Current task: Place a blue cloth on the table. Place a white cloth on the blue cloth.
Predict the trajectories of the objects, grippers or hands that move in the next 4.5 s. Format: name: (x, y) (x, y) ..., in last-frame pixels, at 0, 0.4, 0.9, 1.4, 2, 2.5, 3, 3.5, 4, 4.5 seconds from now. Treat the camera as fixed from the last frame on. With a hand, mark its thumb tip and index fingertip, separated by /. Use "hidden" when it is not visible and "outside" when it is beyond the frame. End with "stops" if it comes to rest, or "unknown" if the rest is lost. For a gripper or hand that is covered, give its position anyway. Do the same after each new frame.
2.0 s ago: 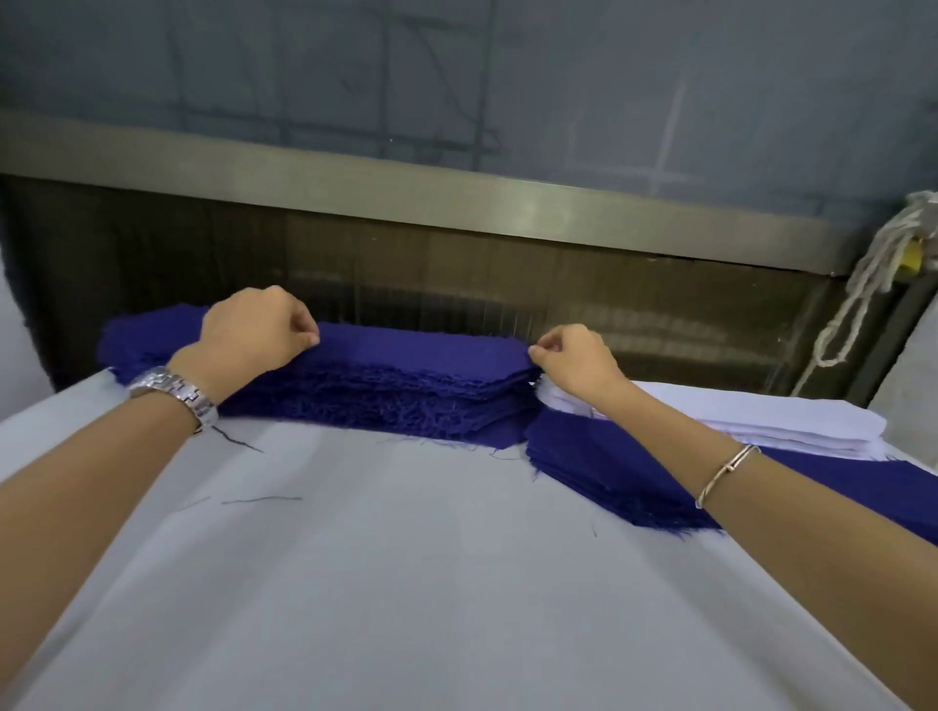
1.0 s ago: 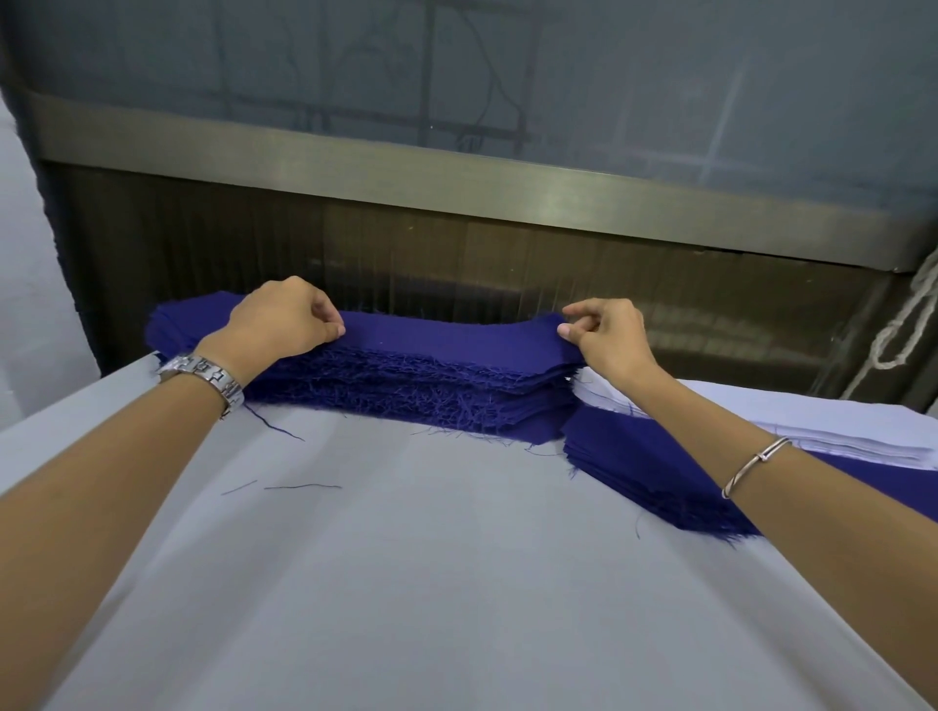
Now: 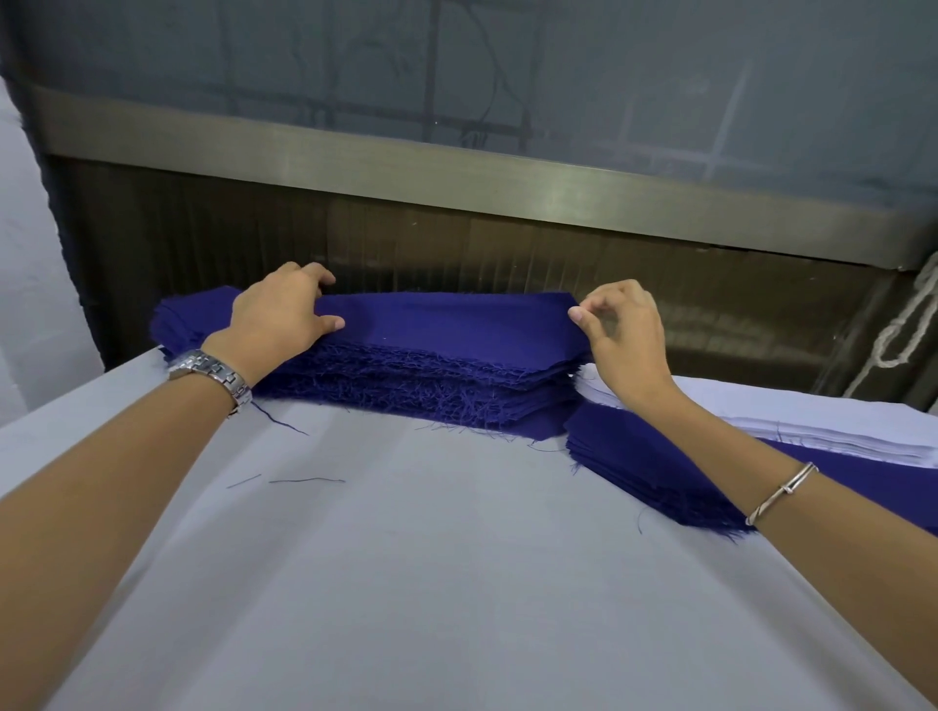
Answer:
blue cloth piece: (372, 321) (382, 313) (435, 300) (598, 475) (666, 584) (664, 584) (666, 608) stops
left hand: (341, 319)/(330, 274) (335, 308)/(342, 276) (354, 267)/(345, 250) (428, 411)/(428, 428) (465, 521)/(433, 503) (429, 528)/(404, 487) (602, 377)/(583, 374) (620, 360)/(605, 355) (621, 371)/(592, 374) (618, 370)/(600, 369)
right hand: (574, 310)/(578, 318) (587, 308)/(591, 316) (666, 299)/(666, 299) (864, 488)/(871, 497) (929, 592)/outside outside (883, 455)/(921, 482) (918, 416)/(917, 428) (900, 410)/(908, 434) (901, 406)/(879, 398)

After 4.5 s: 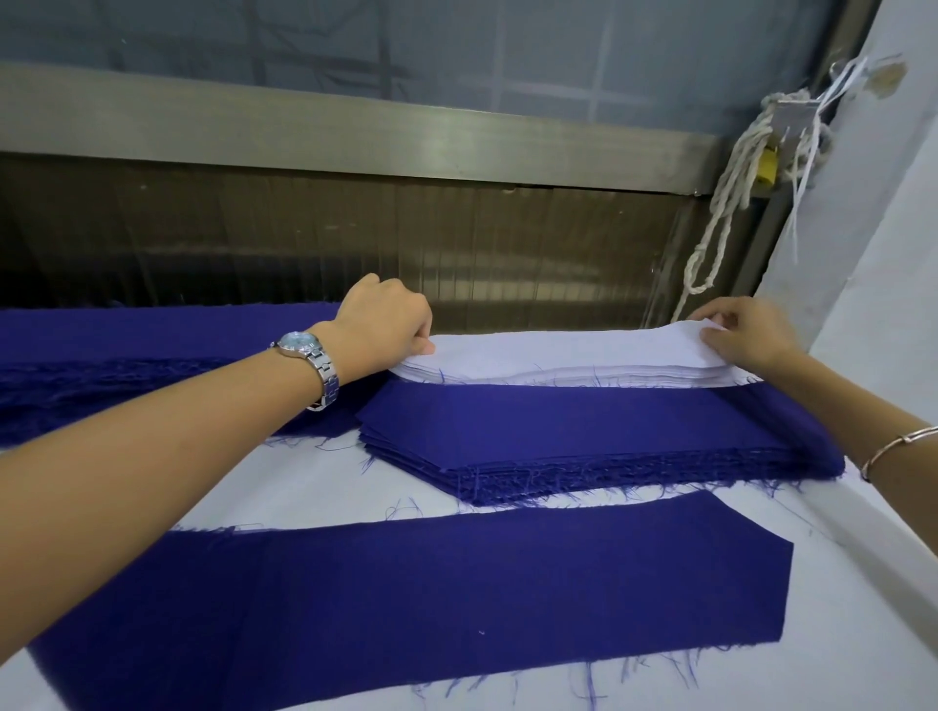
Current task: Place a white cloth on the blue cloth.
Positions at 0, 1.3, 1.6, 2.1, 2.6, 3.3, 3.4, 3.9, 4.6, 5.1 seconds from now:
white cloth piece: (567, 349) (526, 337) (444, 453) (425, 609) (413, 616) (416, 615) (416, 616) (422, 613) (417, 618) (423, 611)
left hand: (436, 336)/(419, 338) (336, 287)/(339, 298) (220, 416)/(202, 441) (127, 599)/(67, 603) (155, 566)/(32, 622) (137, 575)/(66, 600) (113, 581)/(72, 586) (83, 559)/outside (79, 604)/(86, 569) (73, 596)/(101, 536)
right hand: (709, 330)/(692, 325) (730, 310)/(732, 308) (703, 380)/(739, 394) (721, 520)/(735, 508) (716, 527)/(723, 521) (728, 533)/(755, 519) (734, 530)/(769, 514) (744, 518)/(764, 508) (736, 524)/(686, 478) (736, 527)/(684, 477)

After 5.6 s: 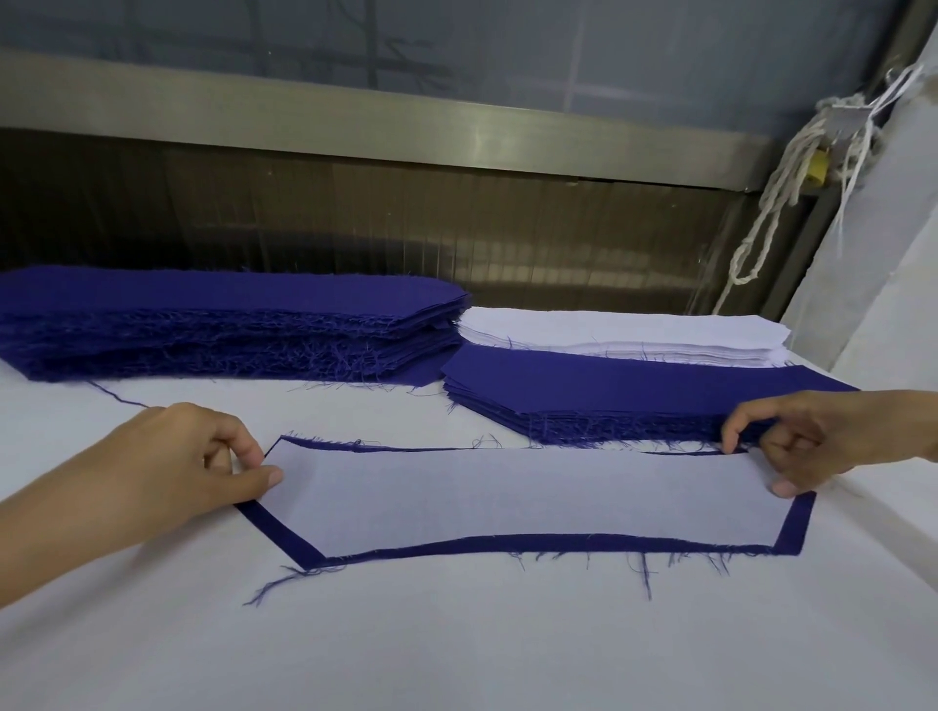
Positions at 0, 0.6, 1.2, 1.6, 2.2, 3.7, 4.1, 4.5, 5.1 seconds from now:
left hand: (276, 477)/(270, 461) (264, 472)/(247, 479) (260, 473)/(236, 484) (254, 479)/(228, 479) (238, 484)/(268, 462) (486, 308)/(482, 318) (500, 311)/(483, 310) (494, 316)/(501, 288) (503, 285)/(500, 284)
right hand: (763, 481)/(718, 442) (771, 490)/(718, 445) (788, 498)/(720, 443) (774, 484)/(721, 444) (772, 473)/(734, 461) (758, 329)/(764, 347) (753, 326)/(754, 318) (751, 316)/(739, 317) (767, 311)/(775, 316)

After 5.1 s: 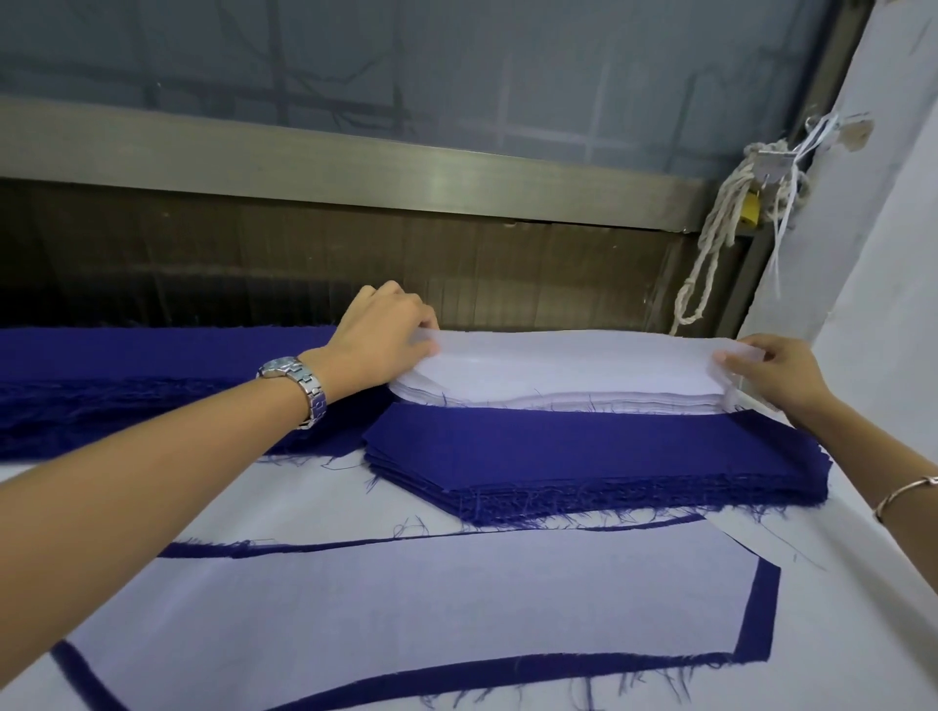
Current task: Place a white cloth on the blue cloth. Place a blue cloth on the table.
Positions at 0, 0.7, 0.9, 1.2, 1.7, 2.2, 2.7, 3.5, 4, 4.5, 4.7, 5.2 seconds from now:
white cloth piece: (572, 362) (518, 374) (482, 440) (458, 547) (465, 577) (462, 575) (459, 573) (472, 570) stops
blue cloth piece: (144, 353) (144, 353) (144, 353) (144, 353) (144, 353) (144, 353) (144, 353) (144, 353) (144, 353) (194, 354) (172, 353) (142, 340)
left hand: (437, 334)/(436, 332) (294, 335)/(300, 355) (207, 415)/(205, 444) (131, 571)/(83, 610) (133, 584)/(99, 628) (133, 583)/(101, 612) (96, 598)/(49, 617) (108, 376)/(80, 398) (198, 347)/(195, 345) (140, 352)/(139, 352) (112, 341)/(115, 334) (75, 347)/(84, 275)
right hand: (714, 353)/(723, 357) (722, 347)/(727, 361) (711, 416)/(747, 437) (713, 504)/(711, 512) (707, 545)/(738, 544) (708, 554)/(726, 545) (710, 538)/(749, 534) (505, 381)/(514, 399) (343, 320)/(362, 330) (343, 321)/(351, 301) (337, 315)/(352, 300) (349, 286)/(356, 294)

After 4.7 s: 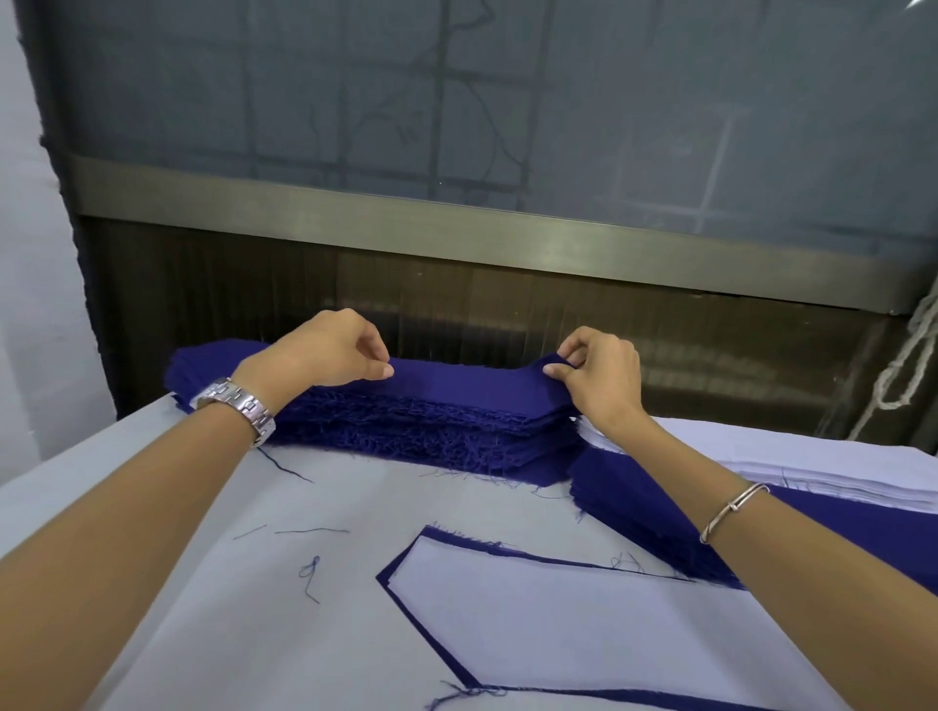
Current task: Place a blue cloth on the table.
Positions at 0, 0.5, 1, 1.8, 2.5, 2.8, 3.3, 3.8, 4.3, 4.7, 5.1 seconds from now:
blue cloth piece: (403, 380) (383, 367) (404, 372) (730, 558) (756, 665) (753, 665) (746, 664) (764, 672) (767, 671) (764, 670) (756, 668)
left hand: (392, 368)/(390, 363) (358, 369)/(367, 317) (322, 349)/(326, 347) (428, 458)/(432, 472) (433, 557)/(422, 571) (432, 561)/(419, 573) (432, 569)/(400, 570) (425, 580)/(402, 548) (437, 579)/(431, 537) (425, 578)/(426, 536) (421, 576)/(422, 535)
right hand: (545, 364)/(558, 353) (565, 342)/(565, 348) (587, 337)/(577, 345) (886, 521)/(867, 531) outside outside/(936, 651) outside/(921, 644) outside outside outside outside

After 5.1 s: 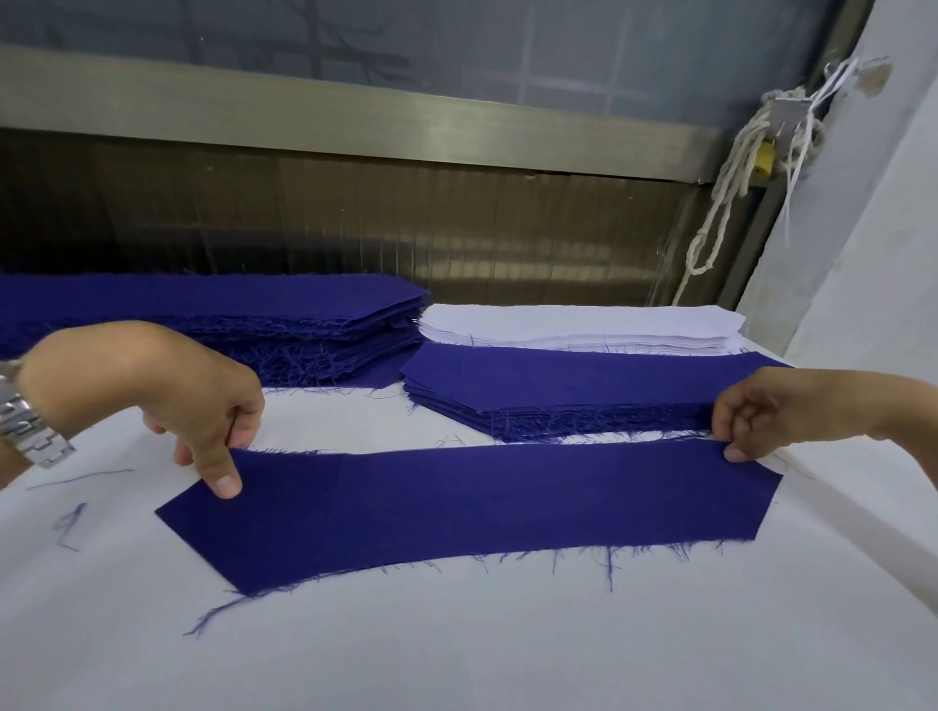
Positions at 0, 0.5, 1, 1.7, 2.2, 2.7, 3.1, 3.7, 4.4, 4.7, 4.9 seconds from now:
blue cloth piece: (478, 501) (475, 501) (469, 500) (473, 498) (479, 483) (560, 362) (610, 372) (613, 377) (622, 379) (615, 377) (615, 377)
left hand: (226, 498)/(232, 457) (226, 499)/(235, 457) (217, 505)/(232, 460) (222, 495)/(215, 444) (224, 478)/(252, 477) (356, 345)/(364, 348) (435, 352)/(427, 359) (434, 361)/(426, 375) (442, 367)/(428, 378) (423, 319)/(401, 347) (361, 230)/(345, 256)
right hand: (727, 463)/(727, 453) (726, 456)/(713, 443) (712, 449)/(718, 448) (702, 456)/(717, 448) (734, 439)/(715, 440) (760, 340)/(769, 346) (782, 362)/(815, 369) (789, 370)/(806, 358) (782, 368)/(808, 356) (776, 362)/(816, 339) (676, 330)/(677, 316)

